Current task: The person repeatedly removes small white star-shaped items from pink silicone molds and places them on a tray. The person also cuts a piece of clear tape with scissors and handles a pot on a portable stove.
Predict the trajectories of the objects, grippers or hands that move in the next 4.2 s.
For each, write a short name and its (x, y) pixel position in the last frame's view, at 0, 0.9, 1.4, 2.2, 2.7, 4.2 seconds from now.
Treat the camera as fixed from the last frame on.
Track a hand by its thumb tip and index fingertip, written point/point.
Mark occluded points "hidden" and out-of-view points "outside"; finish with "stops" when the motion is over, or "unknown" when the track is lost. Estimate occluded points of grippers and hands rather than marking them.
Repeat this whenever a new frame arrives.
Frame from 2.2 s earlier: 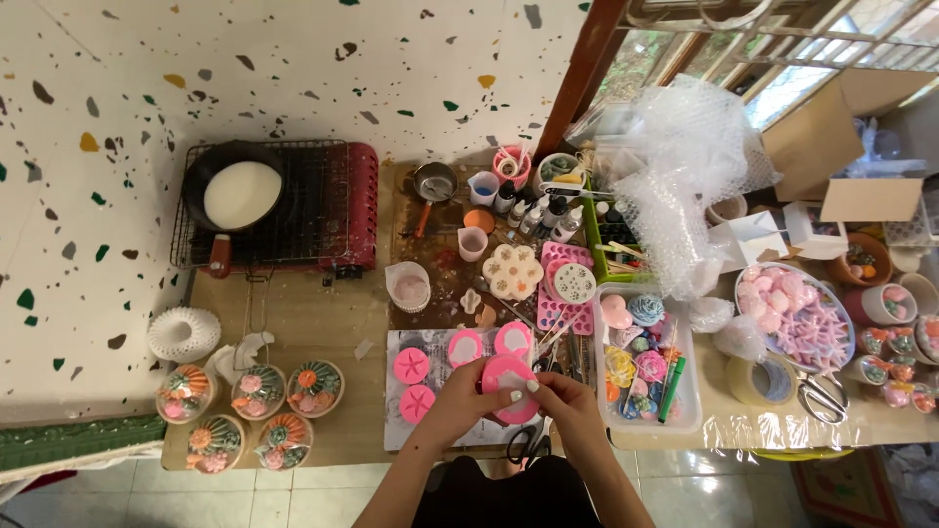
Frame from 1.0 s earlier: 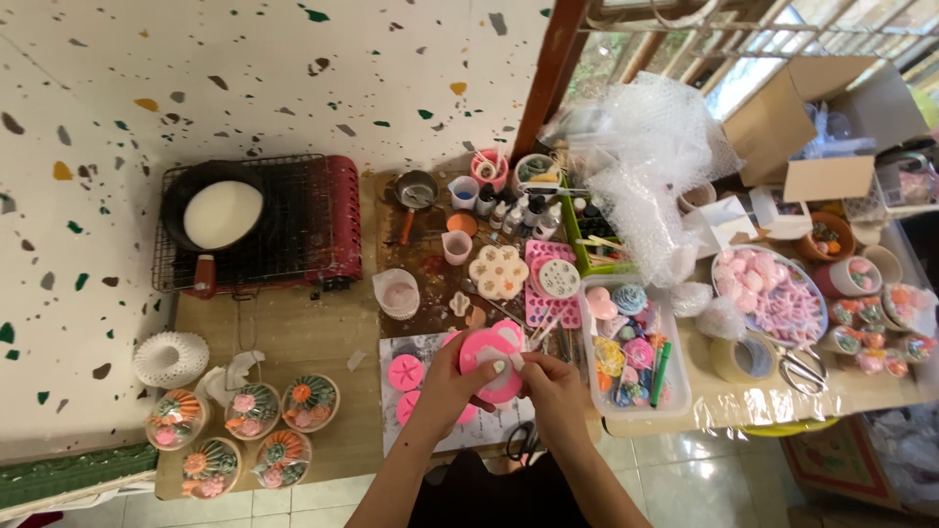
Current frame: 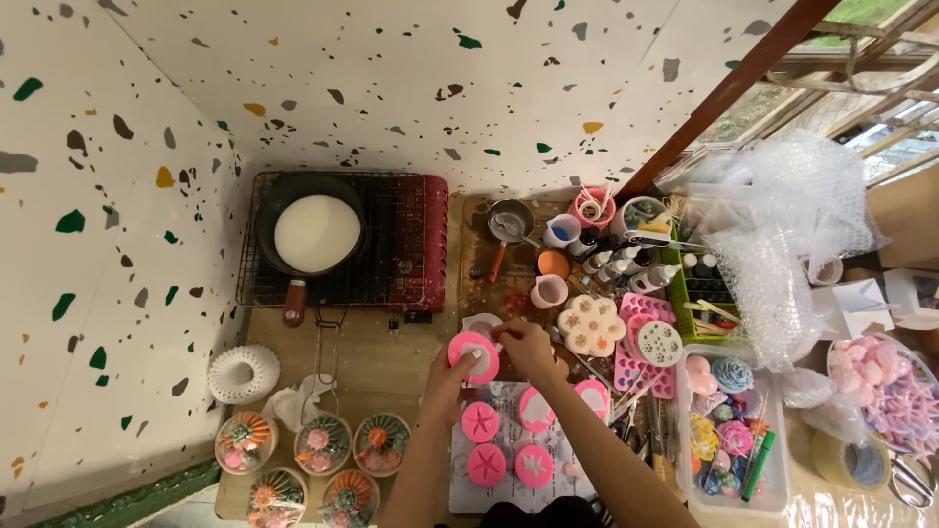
pink silicone shell mold: (472, 358) (479, 391) (541, 422) (594, 465) (610, 485) (553, 450)
pale wax seashell: (475, 358) (512, 394) (539, 421) (590, 454) (637, 457) (747, 509)
left hand: (474, 352)/(471, 342) (467, 384)/(480, 358) (511, 393)/(524, 392) (553, 412)/(560, 423) (592, 432)/(582, 453) (688, 495)/(692, 491)
right hand: (501, 337)/(497, 334) (541, 353)/(550, 348) (557, 429)/(550, 414) (612, 500)/(632, 431) (639, 476)/(640, 455) outside/(766, 490)

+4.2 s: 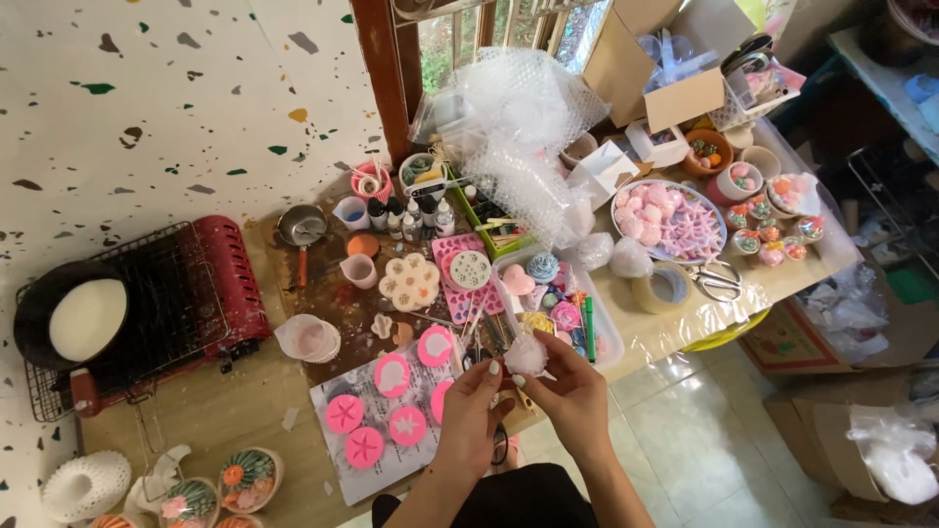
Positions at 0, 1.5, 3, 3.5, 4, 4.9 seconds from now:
pale wax seashell: (525, 353) (670, 348) (691, 253) (688, 251) hidden hidden
left hand: (494, 368)/(504, 364) (595, 344)/(589, 319) unknown
right hand: (521, 379)/(536, 332) (655, 370)/(680, 334) (682, 264)/(706, 245) (678, 265)/(699, 243) (673, 295)/(677, 289) (397, 441)/(416, 395)

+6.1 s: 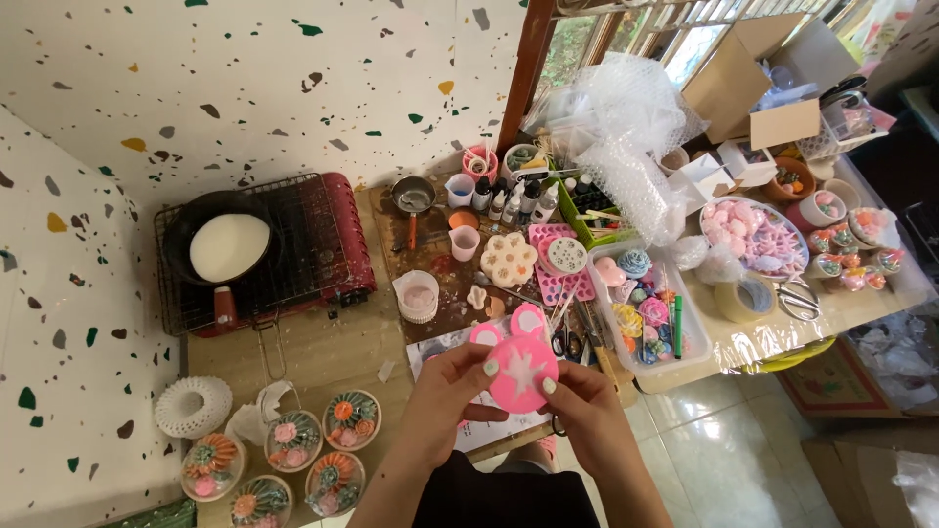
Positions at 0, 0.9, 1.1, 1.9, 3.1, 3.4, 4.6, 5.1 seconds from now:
pink silicone starfish mold: (521, 374) (527, 391) (521, 395) (537, 430) (499, 398) (503, 385) stops
white wax starfish: (519, 371) (525, 388) (519, 394) (540, 427) (558, 360) (551, 363) (415, 331) (479, 312)
left hand: (495, 368)/(502, 364) (481, 359)/(506, 372) (483, 360)/(505, 370) (512, 394)/(501, 352) (488, 384)/(488, 379) (503, 377)/(507, 368) (400, 331)/(409, 329) (464, 319)/(463, 304)
right hand: (551, 383)/(536, 370) (557, 411)/(537, 385) (544, 424)/(538, 400) (541, 467)/(541, 401) (553, 369)/(554, 356) (560, 362)/(557, 356) (433, 291)/(435, 280) (494, 292)/(486, 311)

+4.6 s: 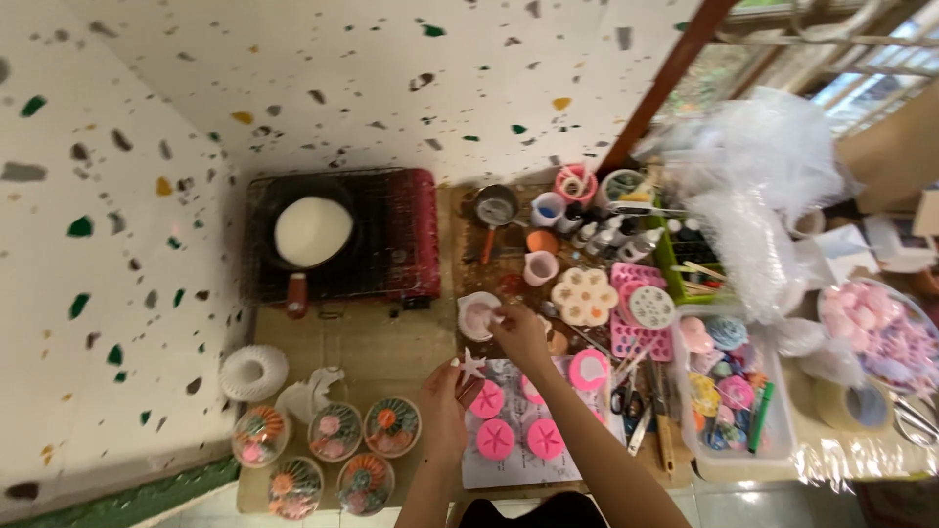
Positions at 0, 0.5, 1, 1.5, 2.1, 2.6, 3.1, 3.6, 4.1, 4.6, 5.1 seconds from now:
pink silicone shell mold: (531, 389) (531, 389) (531, 389) (531, 389) (531, 389) (531, 389) (531, 389) (531, 389) (546, 390) (597, 409) (605, 415)
white wax starfish: (469, 365) (545, 374) (752, 439) (790, 450) (810, 416) (912, 369) hidden hidden hidden hidden hidden
pale wax seashell: (540, 381) (540, 381) (540, 381) (540, 381) (540, 381) (540, 381) (540, 381) (540, 381) (545, 390) (596, 413) (605, 420)
left hand: (454, 363)/(464, 360) (527, 385)/(530, 369) (730, 426)/(746, 393) (785, 452)/(786, 438) (812, 416)/(801, 402) unknown
right hand: (495, 323)/(499, 310) (564, 352)/(551, 369) (783, 453)/(767, 443) (815, 458)/(800, 457) (828, 425)/(815, 415) (890, 369)/(899, 366) (897, 349)/(896, 342) (549, 409)/(559, 370) (534, 414)/(565, 368) (629, 416)/(612, 401) (643, 407)/(619, 392)

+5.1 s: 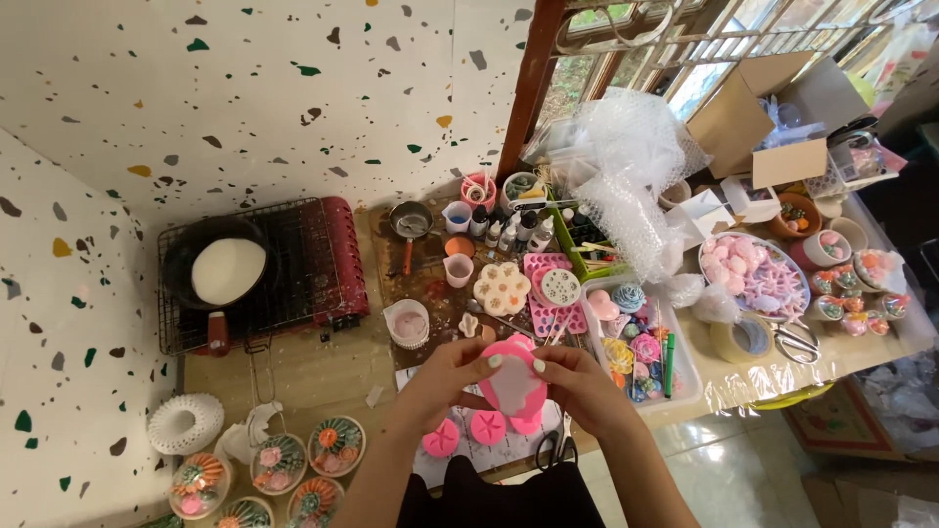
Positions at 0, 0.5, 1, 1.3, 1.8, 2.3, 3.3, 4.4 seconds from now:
pink silicone shell mold: (512, 377) (523, 372) (524, 390) (521, 399) (473, 379) hidden hidden (476, 380)
pale wax seashell: (512, 381) (522, 374) (526, 394) (536, 378) (560, 346) (539, 361) (495, 360) (391, 345)
left hand: (495, 354)/(503, 350) (488, 346)/(507, 355) (499, 358)/(510, 356) (502, 359)/(507, 364) (463, 363)/(460, 361) (512, 351)/(523, 351) (486, 356)/(487, 350) (389, 354)/(388, 343)
right hand: (542, 363)/(526, 358) (550, 382)/(532, 364) (537, 419)/(537, 361) (545, 391)/(546, 371) (577, 361)/(572, 349) (561, 376)/(556, 364) (529, 362)/(517, 361) (460, 334)/(460, 343)

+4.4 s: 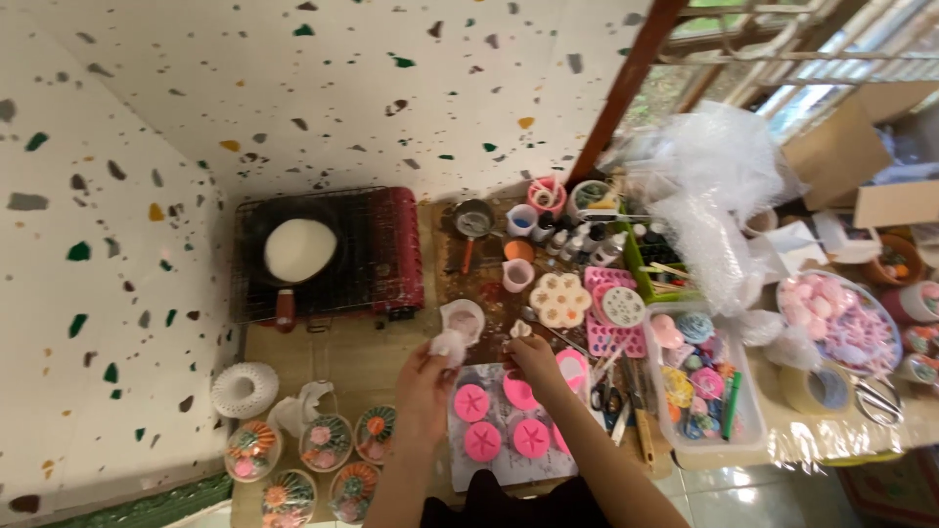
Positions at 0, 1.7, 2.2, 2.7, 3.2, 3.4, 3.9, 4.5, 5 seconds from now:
pink silicone shell mold: (571, 368) (571, 368) (571, 368) (571, 368) (563, 372) (558, 373) (594, 397) (604, 407) (589, 399)
pale wax seashell: (448, 348) (897, 331) (864, 328) (861, 323) stops
right hand: (510, 340)/(509, 350) (853, 344)/(862, 336) (826, 342)/(840, 335) (767, 335)/(771, 330) (558, 396)/(572, 350) (558, 402)/(567, 348) (614, 392)/(607, 382) (634, 400)/(615, 391) (620, 402)/(601, 380)

